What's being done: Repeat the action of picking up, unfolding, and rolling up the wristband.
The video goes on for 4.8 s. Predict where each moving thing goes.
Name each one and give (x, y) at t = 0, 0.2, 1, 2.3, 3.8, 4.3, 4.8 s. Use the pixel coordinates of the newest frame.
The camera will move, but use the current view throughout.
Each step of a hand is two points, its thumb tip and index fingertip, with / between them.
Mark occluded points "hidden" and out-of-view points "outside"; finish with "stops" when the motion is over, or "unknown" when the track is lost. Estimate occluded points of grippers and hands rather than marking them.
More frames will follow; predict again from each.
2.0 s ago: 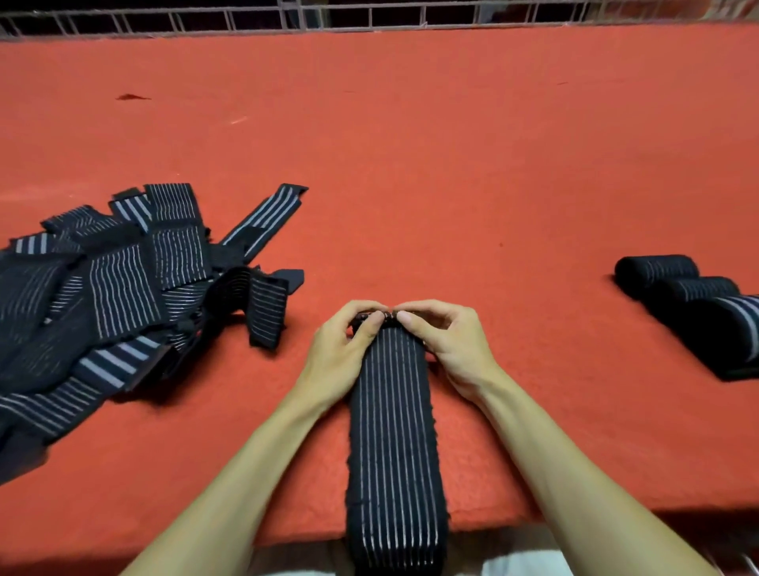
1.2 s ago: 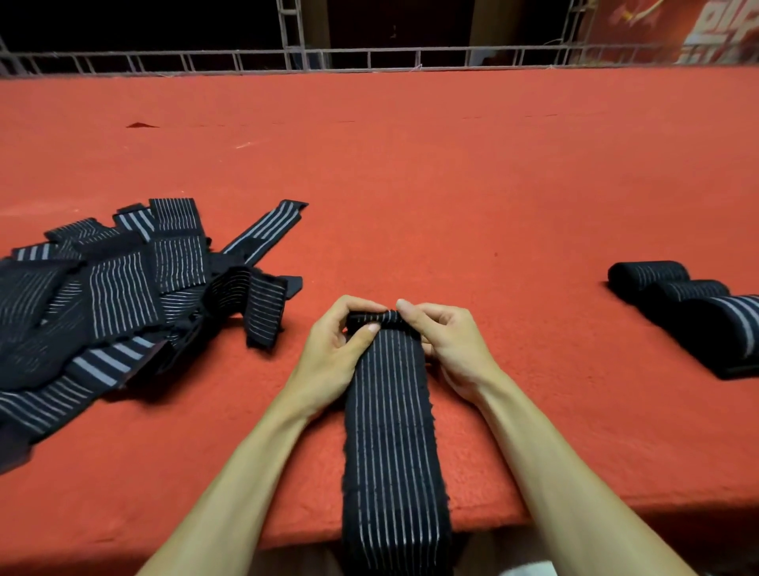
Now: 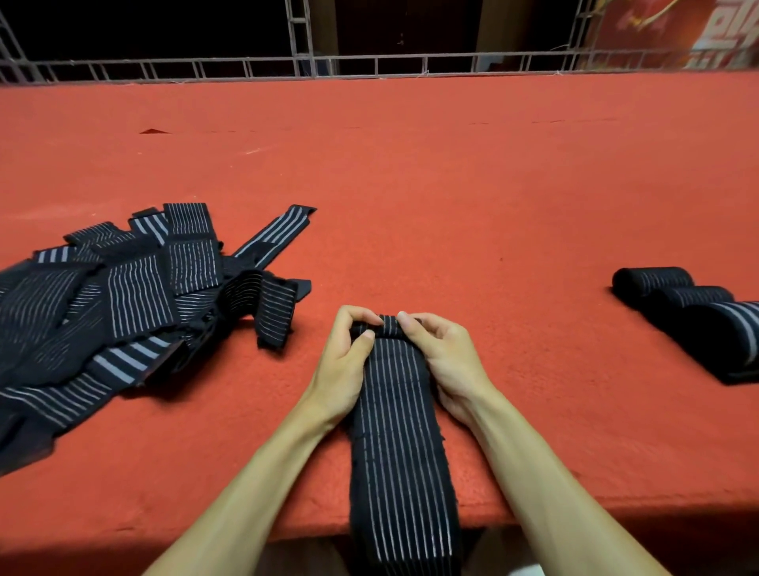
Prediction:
black pinstriped double-layer wristband: (400, 433) (400, 427) (401, 425) (412, 430) (416, 400) (409, 388) (410, 363)
left hand: (372, 330)/(382, 322) (376, 337)/(383, 304) (382, 328)/(380, 304) (385, 341)/(387, 315) (396, 322)/(393, 314) (394, 354)/(390, 324) (404, 332)/(396, 307)
right hand: (398, 315)/(388, 327) (400, 327)/(399, 320) (392, 321)/(383, 329) (401, 318)/(393, 323) (422, 339)/(419, 306) (410, 303)/(398, 323) (428, 346)/(426, 316)

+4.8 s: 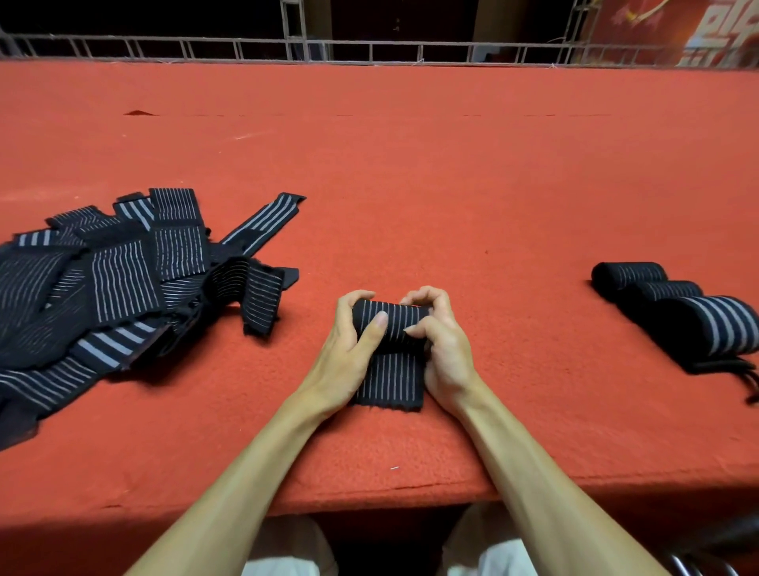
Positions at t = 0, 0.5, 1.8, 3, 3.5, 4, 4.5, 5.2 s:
black pinstriped double-layer wristband: (391, 350) (382, 341) (563, 236) (597, 256) stops
black pinstriped wristband: (255, 289) (255, 289) (255, 289) (255, 289) (257, 295) (317, 325) (366, 337) (353, 323)
left hand: (385, 319)/(379, 295) (378, 339)/(371, 308) (560, 239)/(540, 232) (357, 291)/(372, 285) (201, 316)/(215, 320) (277, 342)/(285, 330) (373, 308)/(343, 275) (344, 273)/(338, 288)
right hand: (409, 334)/(408, 305) (396, 301)/(390, 304) (646, 236)/(640, 225) (429, 274)/(423, 270) (263, 299)/(268, 275) (324, 335)/(324, 331) (353, 348)/(381, 361) (348, 296)/(376, 293)

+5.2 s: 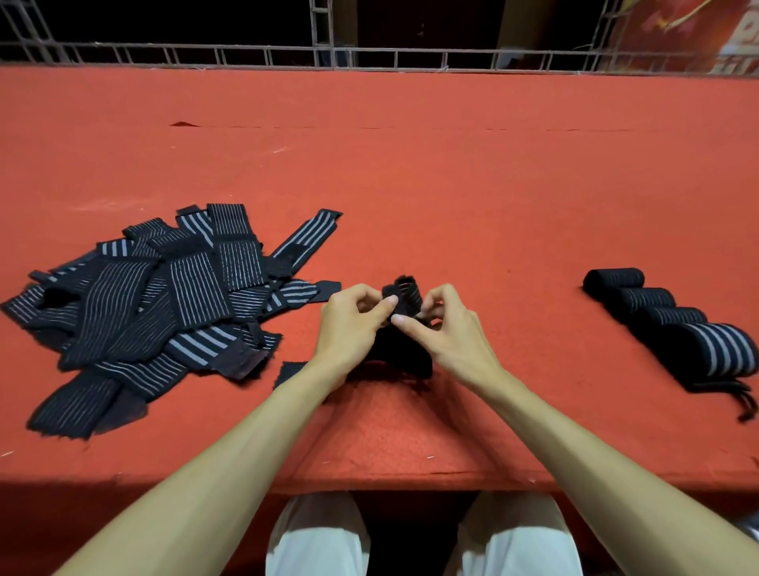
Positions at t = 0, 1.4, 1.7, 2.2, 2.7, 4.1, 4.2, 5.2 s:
black pinstriped wristband: (397, 338) (501, 320) (609, 363) (499, 386) (476, 401) (484, 413) stops
black pinstriped wristband: (236, 246) (236, 246) (236, 246) (236, 246) (236, 246) (236, 246) (236, 246) (261, 271)
left hand: (392, 296)/(387, 309) (491, 270)/(494, 253) (574, 263)/(596, 259) (479, 339)/(483, 340) (456, 352)/(448, 338) (203, 312)/(212, 312) (202, 311)/(211, 310) (259, 311)/(250, 308)
right hand: (397, 317)/(419, 315) (559, 96)/(545, 102) (575, 133)/(572, 134) (498, 269)/(502, 273) (467, 303)/(475, 302) (248, 288)/(255, 275) (238, 291)/(246, 275) (272, 313)/(275, 322)

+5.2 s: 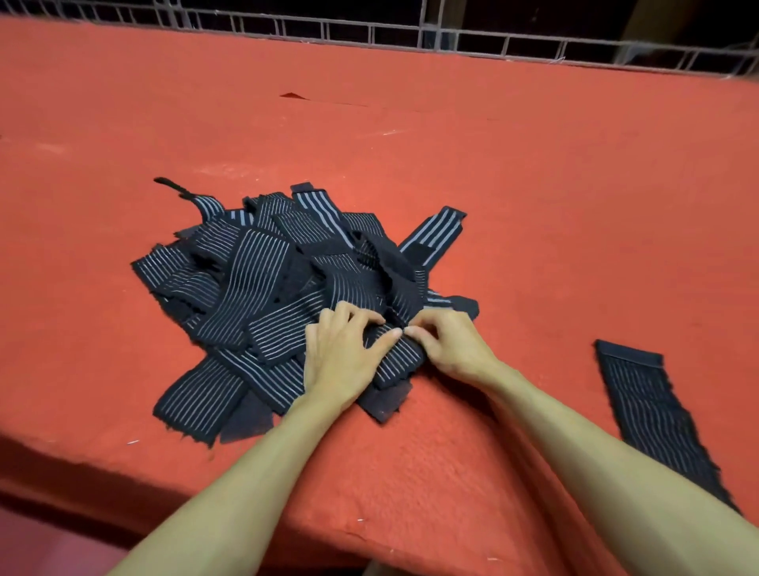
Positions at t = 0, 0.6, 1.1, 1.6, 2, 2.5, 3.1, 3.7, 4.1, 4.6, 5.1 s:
black pinstriped wristband: (656, 422) (656, 422) (656, 422) (656, 422) (656, 422) (656, 422) (656, 422) (656, 422) (656, 422) outside hidden
black pinstriped wristband: (394, 273) (396, 272) (430, 284) (513, 278) (754, 344) (655, 554) (557, 491) (530, 518) stops
left hand: (399, 326)/(384, 317) (400, 331)/(383, 314) (398, 330)/(375, 300) (492, 311)/(461, 201) outside (749, 491)/(753, 488) (575, 433)/(552, 440) (643, 448)/(663, 457) (677, 456)/(678, 460) (671, 458)/(650, 413) outside
right hand: (406, 327)/(408, 339) (417, 316)/(417, 327) (450, 298)/(458, 307) (602, 216)/(609, 232) outside (733, 313)/(722, 317) (585, 334)/(590, 329) (683, 330)/(679, 348) (696, 378)/(690, 375) (707, 351)/(720, 352) outside

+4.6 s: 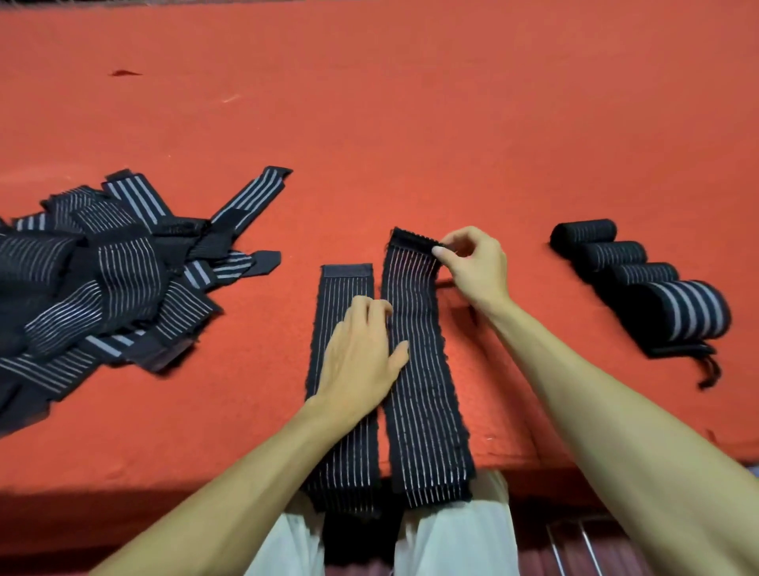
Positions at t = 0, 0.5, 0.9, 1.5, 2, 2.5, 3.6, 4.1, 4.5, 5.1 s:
black pinstriped wristband: (423, 374) (427, 379) (359, 428) (351, 397) (357, 372) (358, 374) (325, 525) (353, 401) (355, 400) (353, 407)
black pinstriped wristband: (349, 439) (349, 439) (349, 439) (349, 439) (333, 408) (333, 409) hidden hidden (352, 511) (371, 511)
left hand: (405, 341)/(388, 311) (419, 330)/(424, 319) (361, 369)/(362, 349) (322, 289)/(320, 282) (329, 263)/(327, 261) (329, 265)/(330, 264) (316, 249)/(332, 255) (332, 304)/(340, 289) (336, 303)/(334, 283) (334, 310)/(338, 302)
right hand: (437, 250)/(441, 248) (417, 196)/(417, 208) (387, 258)/(393, 253) (354, 293)/(365, 289) (359, 266)/(365, 268) (357, 269)/(359, 264) (344, 227)/(372, 242) (344, 283)/(342, 296) (355, 305)/(353, 295) (351, 291)/(343, 305)

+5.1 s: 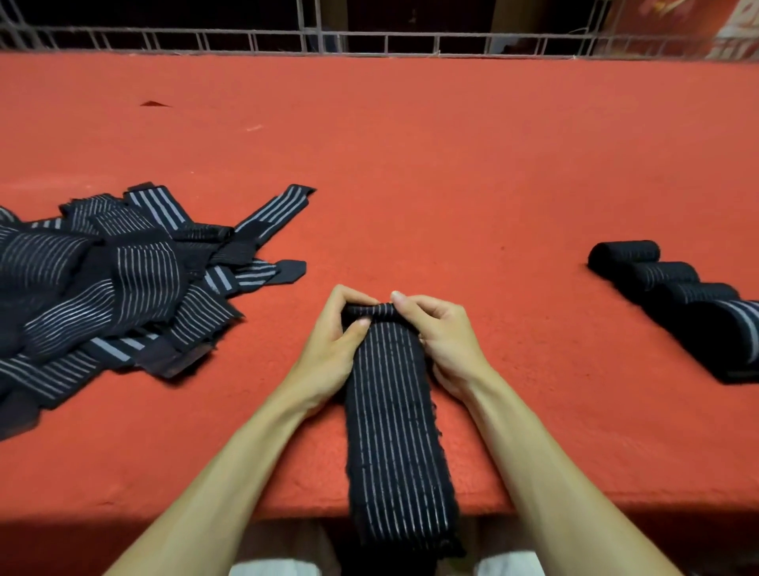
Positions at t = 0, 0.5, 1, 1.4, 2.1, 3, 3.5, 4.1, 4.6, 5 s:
black pinstriped wristband: (397, 425) (399, 427) (397, 429) (398, 421) (398, 427) (405, 422) (407, 417) (393, 387) (394, 389) (392, 374)
black pinstriped wristband: (402, 561) (424, 566) (428, 564) (408, 554) (401, 556) (359, 482) (364, 465) (360, 438) (362, 441) (354, 417)
left hand: (371, 316)/(378, 306) (366, 297)/(376, 306) (361, 311)/(373, 301) (377, 320)/(378, 291) (377, 323)/(383, 298) (377, 308)/(374, 303) (380, 321)/(373, 299) (333, 293)/(333, 286) (353, 331)/(358, 305) (365, 295)/(362, 281)
right hand: (392, 295)/(381, 312) (390, 320)/(396, 304) (387, 292)/(382, 308) (394, 317)/(403, 306) (391, 305)/(390, 300) (389, 329)/(394, 299) (391, 309)/(391, 305) (365, 344)/(378, 318) (375, 285)/(368, 311) (380, 314)/(385, 295)

